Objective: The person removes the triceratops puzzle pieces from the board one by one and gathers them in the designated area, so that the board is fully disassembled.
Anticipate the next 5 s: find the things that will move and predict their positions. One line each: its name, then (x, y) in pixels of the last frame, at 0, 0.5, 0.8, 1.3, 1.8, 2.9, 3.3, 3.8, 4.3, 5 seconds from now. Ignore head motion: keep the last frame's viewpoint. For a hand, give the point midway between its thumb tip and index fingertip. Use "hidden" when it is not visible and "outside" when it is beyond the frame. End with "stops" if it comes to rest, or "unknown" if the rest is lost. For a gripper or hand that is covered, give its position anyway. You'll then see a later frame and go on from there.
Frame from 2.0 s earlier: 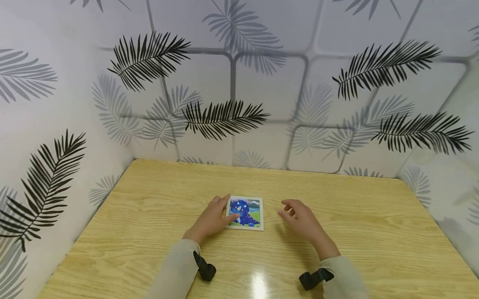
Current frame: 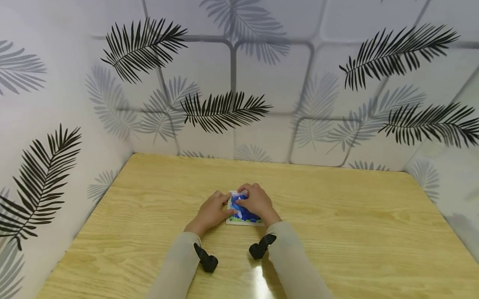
blue and purple corner puzzle piece: (236, 199) (237, 199) (236, 199) (236, 198) (237, 198) (237, 198) (254, 193) (280, 195) (282, 198) (283, 199)
right hand: (239, 194) (239, 195) (239, 194) (239, 195) (239, 194) (240, 188) (256, 185) (280, 186) (283, 189) (283, 188)

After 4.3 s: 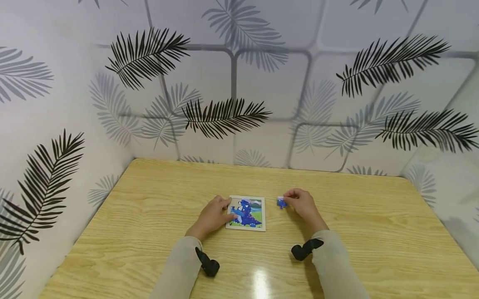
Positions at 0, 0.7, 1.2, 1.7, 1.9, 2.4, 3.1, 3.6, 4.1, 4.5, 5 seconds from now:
right hand: (282, 194) (283, 193) (283, 189) (264, 190) (256, 192) (244, 197) (242, 201) (243, 198) (247, 195) (247, 194) (252, 191)

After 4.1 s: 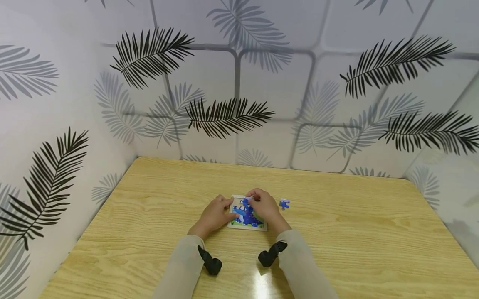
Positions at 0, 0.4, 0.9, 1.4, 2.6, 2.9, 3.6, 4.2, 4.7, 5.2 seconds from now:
blue dinosaur-head edge puzzle piece: (246, 202) (246, 202) (252, 199) (275, 197) (296, 206) stops
right hand: (249, 195) (249, 194) (254, 191) (276, 189) (295, 195) (297, 194) (299, 191) (283, 192) (259, 197) (259, 199)

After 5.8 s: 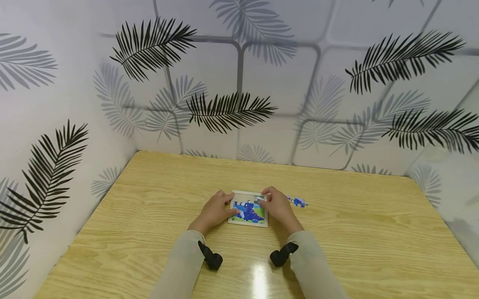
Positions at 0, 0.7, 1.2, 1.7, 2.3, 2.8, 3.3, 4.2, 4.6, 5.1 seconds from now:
mountain and lake corner puzzle piece: (259, 199) (259, 201) (260, 199) (260, 197) (291, 191) (314, 199) (315, 204) stops
right hand: (260, 194) (259, 197) (259, 195) (260, 192) (289, 186) (310, 192) (310, 197) (312, 196) (303, 189) (261, 194)

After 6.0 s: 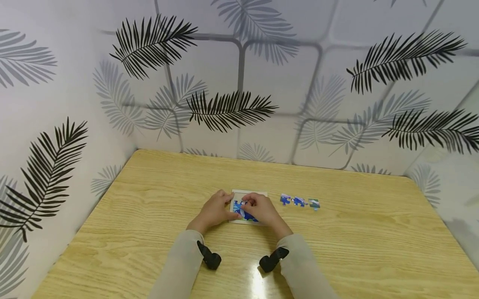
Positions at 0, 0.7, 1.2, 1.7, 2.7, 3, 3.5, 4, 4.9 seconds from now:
light blue edge puzzle piece: (238, 206) (239, 205) (238, 206) (249, 198) (284, 209) stops
right hand: (242, 200) (242, 200) (244, 198) (253, 192) (286, 201) (287, 201) (288, 200) (276, 197) (248, 198)

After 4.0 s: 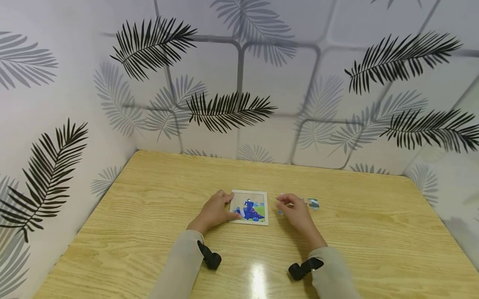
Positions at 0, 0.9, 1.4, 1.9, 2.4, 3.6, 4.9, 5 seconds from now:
dark blue center puzzle piece: (249, 207) (248, 206) (248, 205) (249, 205) (248, 203) (296, 210) (297, 214) (296, 215)
right hand: (275, 197) (248, 199) (249, 200) (250, 199) (249, 200) (295, 200) (291, 199) (286, 198)

